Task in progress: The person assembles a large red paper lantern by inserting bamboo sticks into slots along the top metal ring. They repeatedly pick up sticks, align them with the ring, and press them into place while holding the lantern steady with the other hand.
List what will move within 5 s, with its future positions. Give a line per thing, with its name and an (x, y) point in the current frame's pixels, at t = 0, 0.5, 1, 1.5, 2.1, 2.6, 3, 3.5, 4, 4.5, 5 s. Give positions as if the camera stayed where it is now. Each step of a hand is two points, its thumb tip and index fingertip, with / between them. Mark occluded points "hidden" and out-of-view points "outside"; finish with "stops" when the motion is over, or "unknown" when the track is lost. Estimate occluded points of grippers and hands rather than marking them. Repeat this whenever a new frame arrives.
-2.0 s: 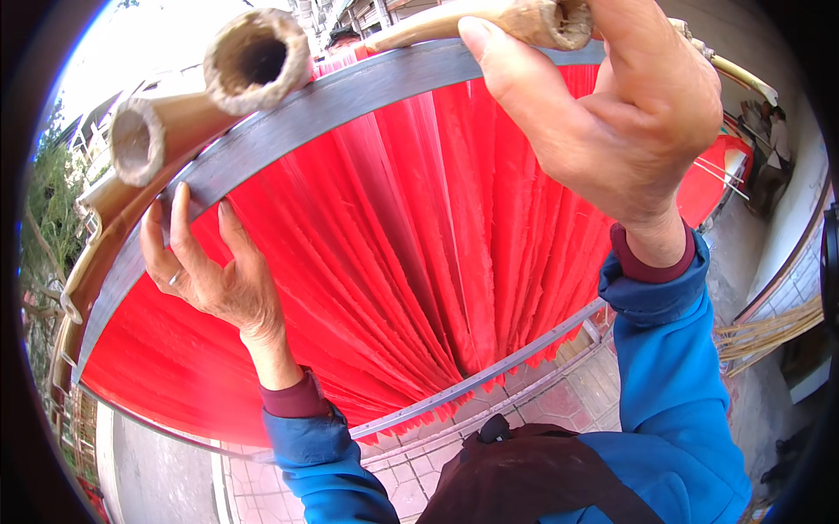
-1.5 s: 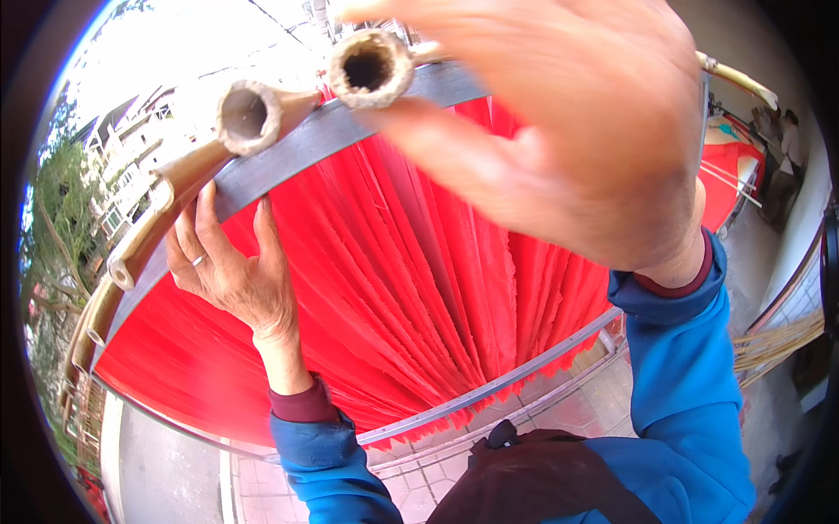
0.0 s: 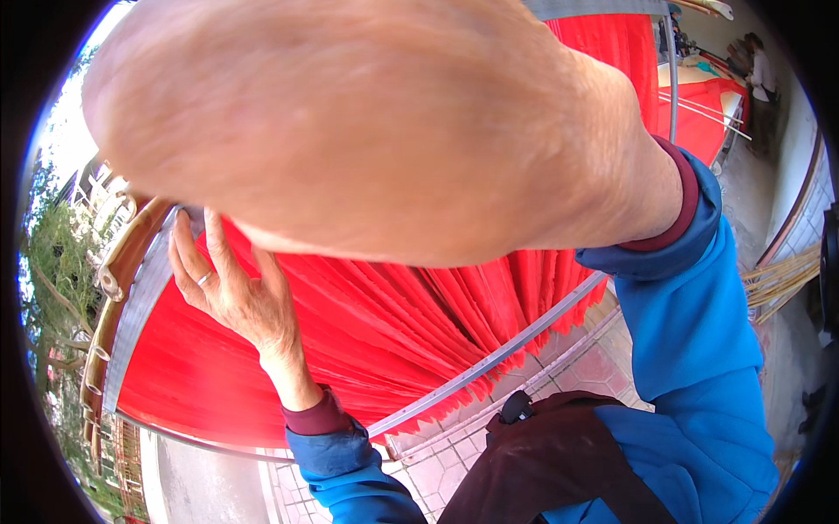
bamboo pole with red paper: hidden (243, 46) (229, 62) (215, 81) (240, 47) (193, 96) (186, 87) (193, 80) (199, 73) (234, 53) (198, 118)
bamboo pole with red paper: (133, 212) (133, 212) (133, 212) (166, 169) (180, 150) (162, 169) (158, 166) (159, 159) (154, 154) (186, 132) (148, 215)
left hand: (246, 235)/(216, 207) (247, 223)/(200, 200) (209, 186)/(181, 164) (210, 148)/(197, 133) (230, 131)/(212, 118) (226, 136)/(204, 129) (224, 138)/(202, 131) (219, 118)/(197, 113) (227, 117)/(215, 112) (234, 162)/(193, 136) (185, 162)/(180, 154)
right hand: (303, 88)/(275, 84) (303, 91)/(275, 87) (304, 95)/(273, 88) (306, 90)/(274, 82) (307, 84)/(275, 76) (302, 66)/(271, 57) (300, 72)/(269, 60) (304, 64)/(271, 52) (299, 61)/(265, 48) (292, 69)/(255, 54) (294, 63)/(254, 46)

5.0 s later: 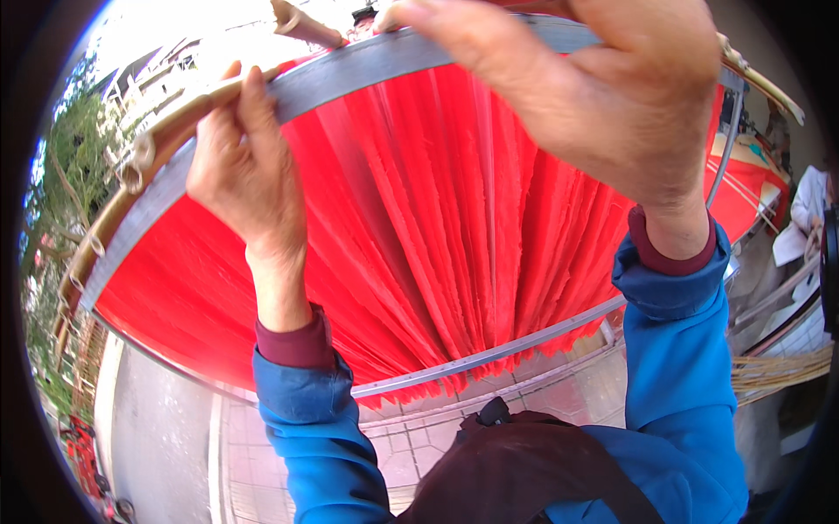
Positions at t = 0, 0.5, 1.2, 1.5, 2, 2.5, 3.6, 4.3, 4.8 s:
bamboo pole with red paper: (304, 26) (254, 72) hidden hidden hidden hidden hidden hidden hidden
bamboo pole with red paper: (194, 115) (179, 134) (181, 130) (180, 122) (169, 138) (160, 151) (237, 91) (179, 135) hidden
bamboo pole with red paper: hidden (124, 178) (124, 178) (124, 178) (124, 178) (124, 178) (222, 99) (178, 129) hidden
bamboo pole with red paper: hidden hidden hidden hidden hidden hidden hidden (99, 229) (139, 189)
left hand: (252, 73)/(247, 65) (285, 87)/(272, 69) (215, 128)/(196, 105) (218, 118)/(206, 102) (250, 80)/(246, 67) (209, 179)/(184, 156) (228, 154)/(209, 129) (191, 181)/(161, 160) (166, 204)/(155, 196)
right hand: (423, 13)/outside outside outside outside outside (297, 100)/(230, 86) (264, 100)/(217, 99) (218, 132)/(156, 123) (130, 224)/(131, 204)

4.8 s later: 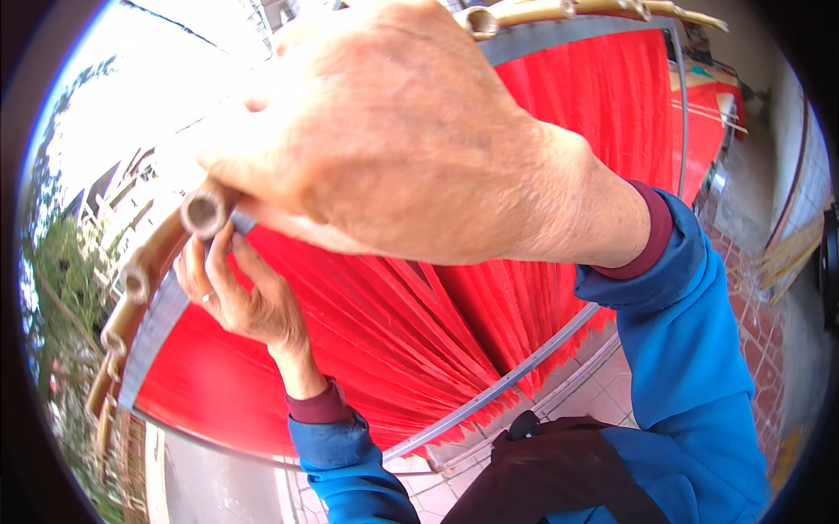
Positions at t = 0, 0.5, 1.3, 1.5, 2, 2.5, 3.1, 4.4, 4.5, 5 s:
bamboo pole with red paper: (207, 210) (224, 179) hidden hidden hidden hidden hidden hidden hidden hidden
bamboo pole with red paper: hidden hidden (149, 282) (149, 282) (149, 282) (136, 310) hidden hidden hidden hidden
bamboo pole with red paper: hidden hidden hidden hidden (122, 363) (122, 363) (122, 363) (118, 378) (117, 381) (123, 343)
left hand: (234, 237)/(223, 225) (241, 231)/(213, 216) (267, 231)/(231, 204) (270, 227)/(239, 196) (270, 235)/(244, 207) (202, 287)/(175, 280) (208, 298)/(181, 286) (182, 306)/(151, 295) stops
right hand: (266, 188)/(271, 159) (268, 186)/(281, 143) (202, 229)/(197, 206) (211, 210)/(212, 186) (209, 226)/(207, 196) (129, 346)/(154, 306) (168, 310)/(161, 287) (130, 357)/(133, 339) (128, 362)/(131, 345) (147, 345)/(144, 334)

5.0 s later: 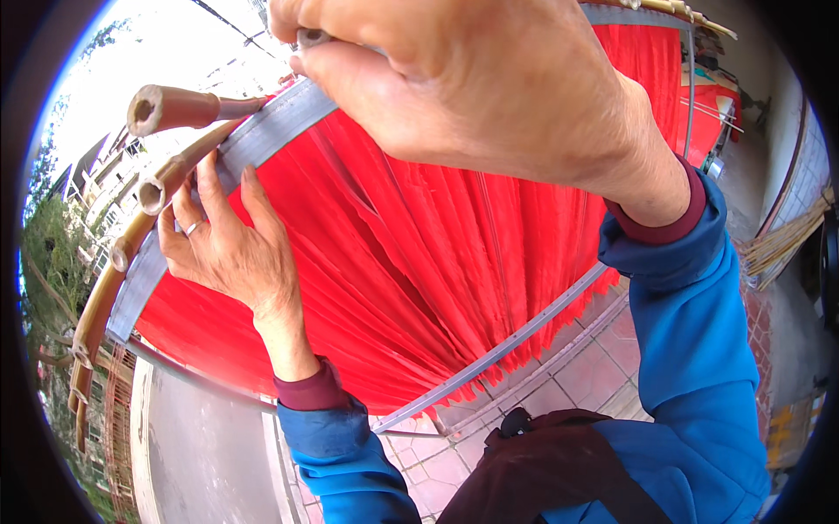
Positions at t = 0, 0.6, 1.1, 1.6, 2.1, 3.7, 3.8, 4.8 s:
bamboo pole with red paper: (184, 109) (184, 109) (247, 51) (280, 30) hidden hidden hidden hidden
bamboo pole with red paper: (180, 170) (180, 170) (191, 156) (196, 153) hidden hidden hidden hidden
bamboo pole with red paper: (135, 238) (135, 238) (135, 238) (135, 238) (135, 238) (170, 170) (166, 175) hidden
left hand: (245, 173)/(207, 153) (247, 177)/(210, 153) (258, 168)/(223, 140) (257, 174)/(223, 142) (192, 235)/(171, 216) stops
right hand: (312, 83)/(302, 79) (240, 119)/(263, 105) (240, 79)/(297, 77) (205, 76)/(244, 58) (176, 166)/(211, 144) (180, 181)/(214, 166) (176, 183)/(207, 167) (119, 263)/(136, 234)

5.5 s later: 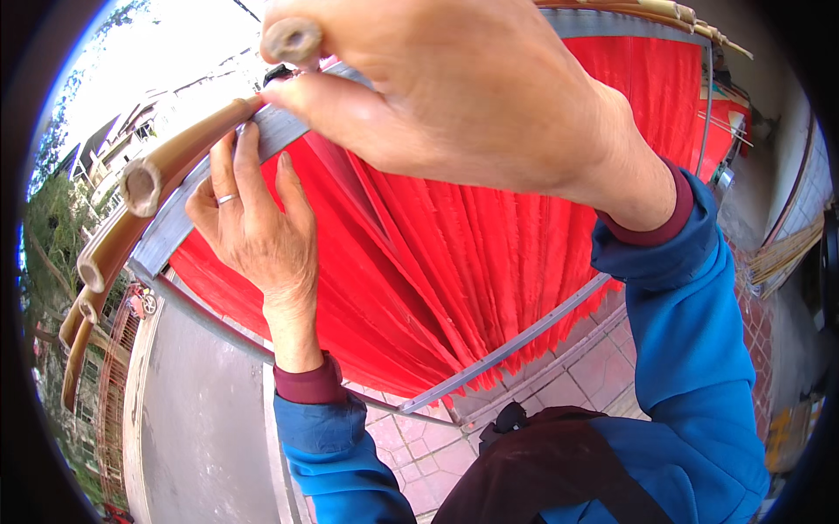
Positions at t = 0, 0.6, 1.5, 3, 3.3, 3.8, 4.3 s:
bamboo pole with red paper: (181, 155) (164, 153) (182, 148) hidden hidden hidden hidden
bamboo pole with red paper: (111, 246) (111, 246) (111, 246) (151, 176) (172, 148) hidden hidden
left hand: (272, 164)/(251, 131) (218, 203)/(195, 188) (218, 204)/(187, 190) (181, 247)/(154, 233) (189, 226)/(156, 209) (195, 223)/(159, 203) (199, 226)/(161, 204)
right hand: (298, 105)/(317, 82) (220, 173)/(240, 143) (227, 206)/(253, 159) (154, 177)/(161, 153) (181, 137)/(181, 117) (129, 263)/(88, 236) (121, 265)/(98, 243)

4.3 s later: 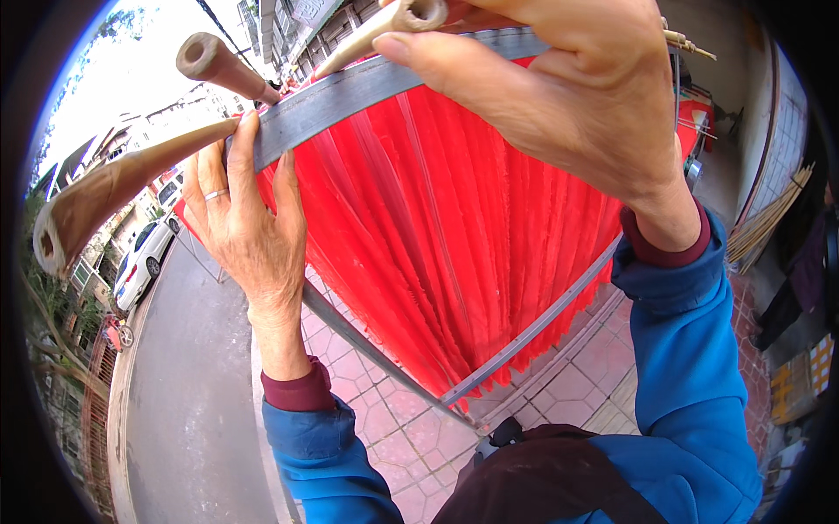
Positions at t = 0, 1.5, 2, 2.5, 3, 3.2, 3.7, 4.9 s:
bamboo pole with red paper: (223, 68) hidden hidden (262, 3) hidden hidden hidden hidden
bamboo pole with red paper: (118, 181) (118, 181) (118, 181) (127, 181) (126, 182) (126, 182) (120, 169) (87, 212)
left hand: (281, 159)/(255, 113) (268, 185)/(225, 147) (250, 186)/(227, 134) (228, 138)/(202, 131) (226, 127)/(216, 122) (236, 122)/(226, 108) (239, 123)/(229, 112) (213, 155)/(196, 143)
right hand: (396, 42)/outside (228, 110)/(229, 81) (257, 92)/(244, 65) (273, 104)/(225, 70) (370, 85)/(325, 35) (374, 84)/(327, 30) (372, 75)/(326, 17) (290, 58)/outside

